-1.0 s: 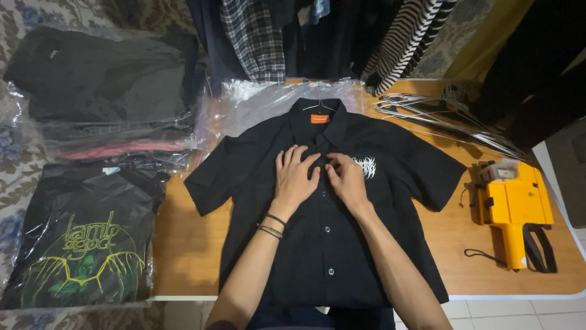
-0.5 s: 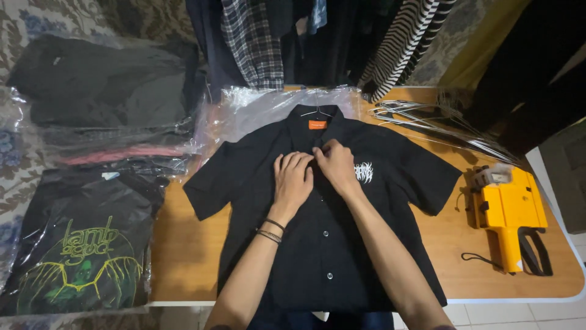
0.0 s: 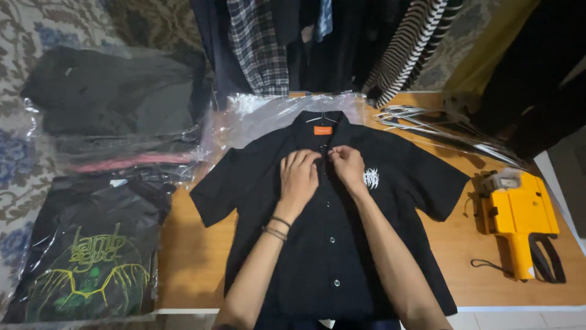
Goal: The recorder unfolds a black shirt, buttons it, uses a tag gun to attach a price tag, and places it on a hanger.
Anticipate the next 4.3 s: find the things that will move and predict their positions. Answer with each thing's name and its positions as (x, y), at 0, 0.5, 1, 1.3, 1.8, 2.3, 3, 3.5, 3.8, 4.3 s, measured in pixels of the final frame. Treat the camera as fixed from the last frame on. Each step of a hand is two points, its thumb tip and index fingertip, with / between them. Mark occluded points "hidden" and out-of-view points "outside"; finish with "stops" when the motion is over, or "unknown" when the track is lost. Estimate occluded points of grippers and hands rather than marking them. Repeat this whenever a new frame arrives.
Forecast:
left hand: (314, 165)/(318, 156) (319, 148)/(322, 144) (318, 143)/(317, 138) (319, 147)/(317, 143) (319, 148)/(317, 146) (321, 150)/(315, 151) (323, 151)/(320, 147) (316, 150)/(315, 152) (318, 147)/(318, 147) (320, 148)/(320, 142)
right hand: (332, 152)/(332, 153) (332, 152)/(334, 152) (328, 152)/(332, 149) (328, 153)/(331, 150) (333, 155)/(326, 153) (326, 158)/(325, 159) (324, 155)/(328, 155) (324, 159)/(325, 157) stops

